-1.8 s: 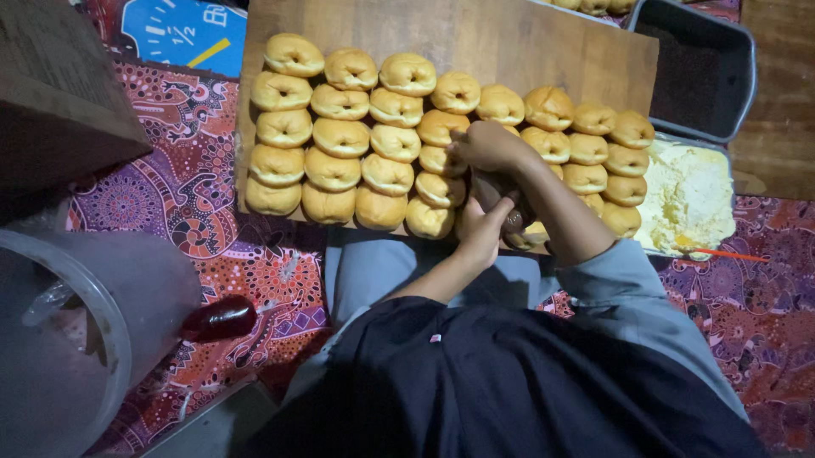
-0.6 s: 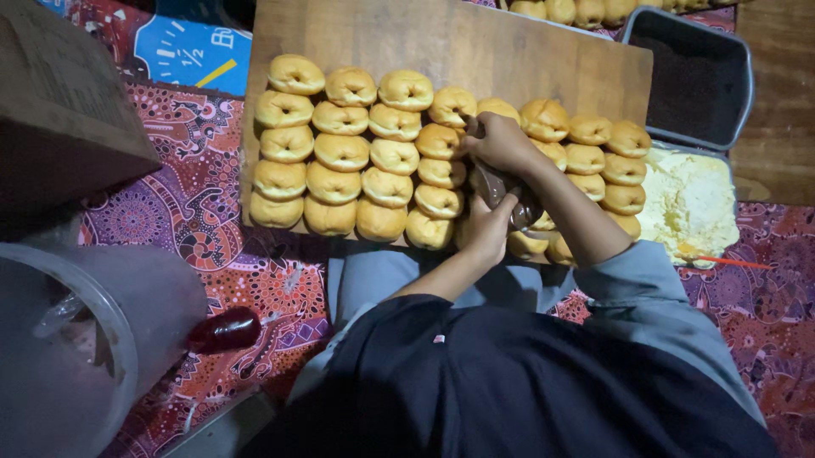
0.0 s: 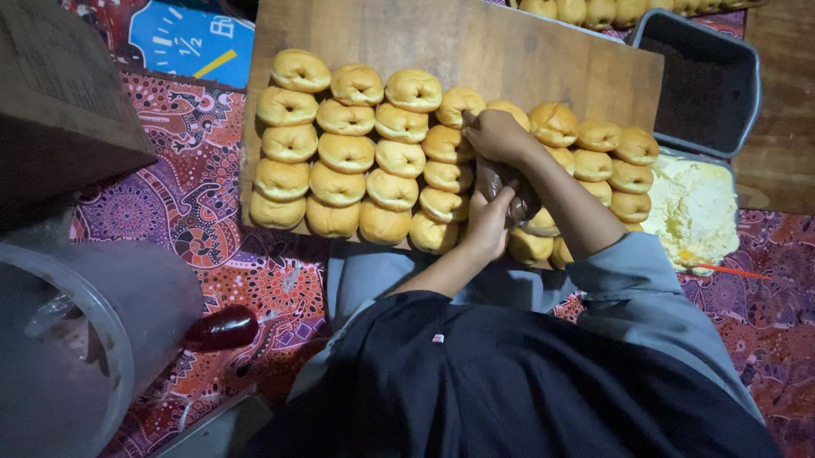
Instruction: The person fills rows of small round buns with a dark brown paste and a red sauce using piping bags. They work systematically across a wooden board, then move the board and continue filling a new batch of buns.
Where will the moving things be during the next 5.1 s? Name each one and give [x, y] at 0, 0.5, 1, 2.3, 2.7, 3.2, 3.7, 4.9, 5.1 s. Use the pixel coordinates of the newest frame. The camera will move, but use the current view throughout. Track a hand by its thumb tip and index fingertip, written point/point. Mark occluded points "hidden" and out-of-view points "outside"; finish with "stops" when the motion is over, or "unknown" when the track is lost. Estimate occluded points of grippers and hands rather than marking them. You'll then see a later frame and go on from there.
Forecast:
brown paste piping bag: [503, 184] [499, 183] [502, 186] [508, 196] [465, 281] [354, 322] [335, 307] [329, 309] [335, 318]
left hand: [515, 186]/[505, 166] [507, 180]/[503, 169] [514, 191]/[499, 172] [523, 205]/[506, 180] [481, 299]/[460, 268] [363, 328]/[368, 319] [346, 314]/[344, 306] [341, 318]/[337, 307] [350, 328]/[350, 314]
right hand: [465, 133]/[477, 132] [467, 114]/[478, 127] [469, 134]/[479, 127] [482, 136]/[490, 137] [450, 230]/[458, 205] [335, 276]/[340, 269] [327, 257]/[331, 254] [325, 266]/[332, 269] [333, 271]/[341, 264]

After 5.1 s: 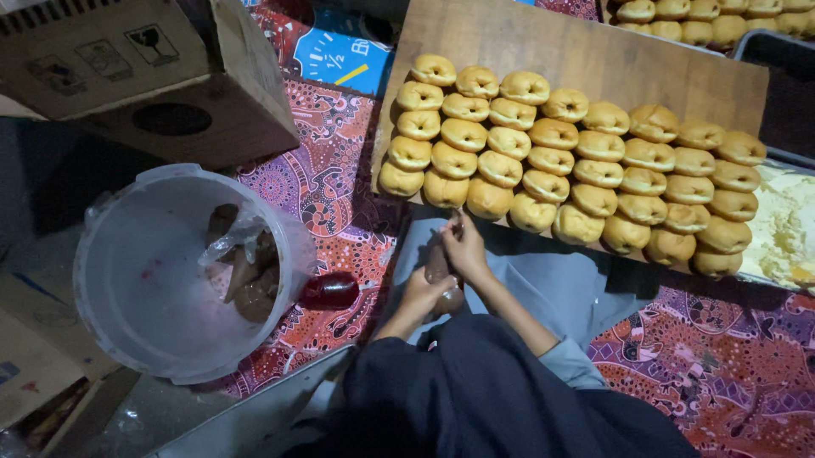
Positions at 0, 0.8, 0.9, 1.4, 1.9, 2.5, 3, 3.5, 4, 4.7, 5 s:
brown paste piping bag: [441, 270] [466, 246] [467, 247] [469, 244] [471, 240] [477, 241] [483, 222] [487, 212] [485, 206] [496, 204] [503, 189]
left hand: [454, 280]/[453, 270] [474, 248]/[474, 237] [474, 246]/[473, 238] [472, 240]/[475, 236] [468, 232]/[474, 229] [475, 242]/[475, 233] [490, 221]/[490, 208] [494, 206]/[497, 201] [489, 194]/[491, 189] [503, 204]/[498, 193] [517, 193]/[516, 203]
right hand: [444, 227]/[450, 223] [450, 190]/[465, 193] [452, 189]/[466, 192] [453, 182]/[470, 186] [457, 170]/[459, 180] [462, 187]/[478, 188] [464, 166]/[482, 155] [459, 159]/[475, 164] [467, 138]/[471, 151] [475, 153]/[490, 141] [478, 132]/[494, 132]

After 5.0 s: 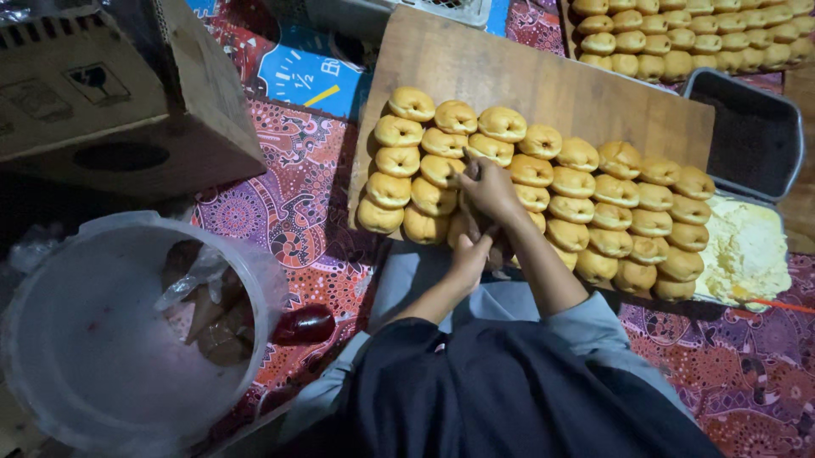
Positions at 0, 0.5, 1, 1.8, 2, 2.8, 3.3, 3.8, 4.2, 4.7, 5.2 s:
brown paste piping bag: [481, 229] [484, 214] [480, 208] [499, 214] [503, 211] [493, 187] [490, 191] [488, 194] [467, 259] [326, 317] [298, 280]
left hand: [494, 231]/[493, 240] [494, 214]/[493, 205] [488, 205]/[489, 203] [497, 224]/[498, 206] [505, 210]/[505, 203] [498, 177]/[503, 174] [490, 184]/[496, 178] [493, 202]/[492, 195] [480, 272]/[469, 243] [350, 313]/[331, 296] [293, 284]/[282, 290]
right hand: [457, 175]/[473, 173] [449, 174]/[463, 172] [448, 154]/[461, 163] [464, 170]/[481, 174] [468, 164]/[481, 149] [455, 140]/[469, 143] [458, 129]/[469, 141] [459, 139]/[475, 146] [462, 221]/[456, 223] [347, 319]/[334, 292] [400, 301]/[394, 292]

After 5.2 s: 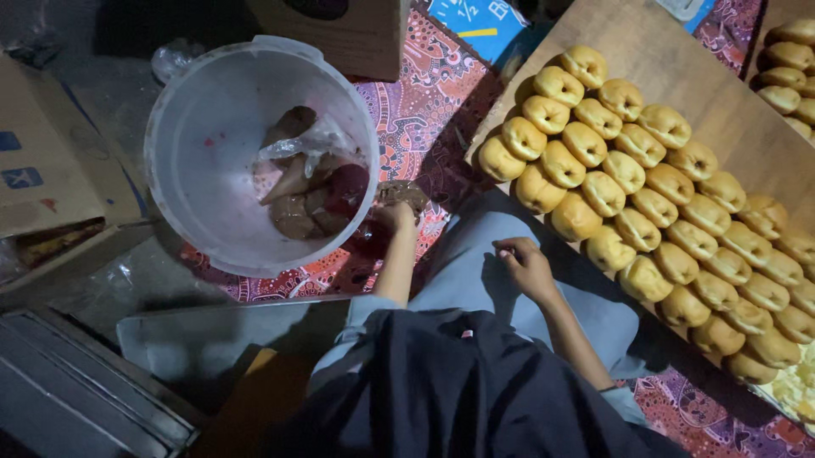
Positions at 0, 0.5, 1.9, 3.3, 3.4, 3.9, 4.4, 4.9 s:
brown paste piping bag: [401, 197] [420, 203] stops
red sauce piping bag: [365, 238] [368, 237] [474, 284] [481, 253] [482, 252] [469, 246] [468, 243] [485, 255]
left hand: [392, 200]/[379, 201] [398, 232]/[350, 251] [499, 305]/[487, 273] [497, 240]/[500, 232] [495, 239]/[499, 230] [485, 229]/[489, 224] [492, 240]/[487, 218] [508, 262]/[496, 230]
right hand: [502, 253]/[498, 243] [510, 270]/[506, 260] [543, 311]/[544, 279] [506, 195]/[502, 198] [508, 192]/[504, 197] [512, 185]/[503, 195] [515, 185]/[501, 192] [507, 197]/[506, 192]

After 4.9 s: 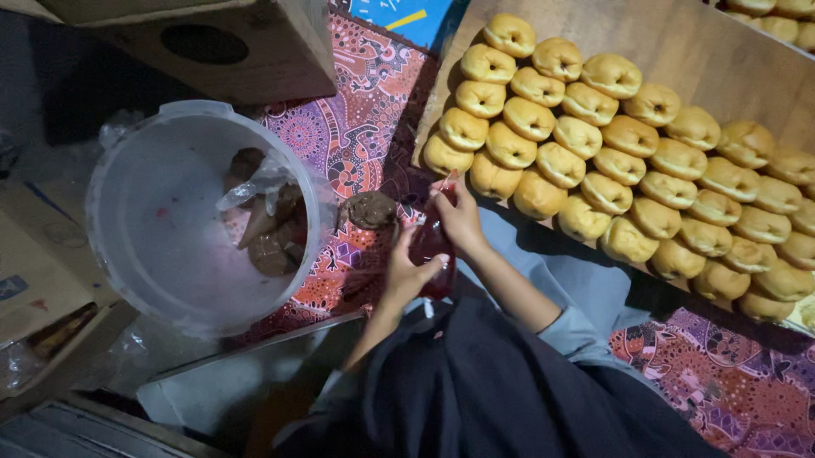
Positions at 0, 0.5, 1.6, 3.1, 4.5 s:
red sauce piping bag: [433, 251] [448, 224] [429, 196] [439, 214] [476, 200]
left hand: [444, 258]/[428, 227] [458, 226]/[445, 200] [439, 200]/[428, 174] [450, 223]/[434, 196] [488, 205]/[472, 183]
right hand: [432, 192]/[432, 187] [452, 158]/[451, 166] [451, 143]/[446, 149] [446, 156]/[441, 165] [468, 137]/[481, 138]

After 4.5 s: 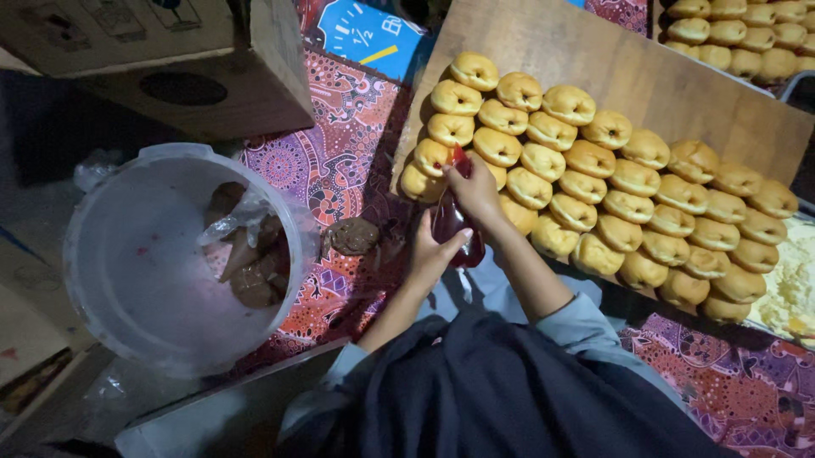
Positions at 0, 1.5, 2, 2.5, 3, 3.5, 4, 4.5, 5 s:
red sauce piping bag: [457, 226] [466, 197] [469, 192] [481, 202] [491, 185] [486, 166] [484, 162] [498, 172] [508, 152]
left hand: [469, 232]/[453, 210] [473, 201]/[457, 181] [480, 206]/[458, 179] [486, 214]/[460, 183] [494, 197]/[481, 178] [486, 170]/[470, 149] [478, 163]/[466, 144] [496, 181]/[481, 165] [511, 162]/[492, 142]
right hand: [446, 166]/[459, 166] [451, 139]/[461, 143] [455, 134]/[460, 140] [458, 151]/[468, 158] [457, 131]/[470, 123] [456, 112]/[473, 116] [458, 105]/[475, 112] [473, 117]/[486, 114] [478, 102]/[490, 104]

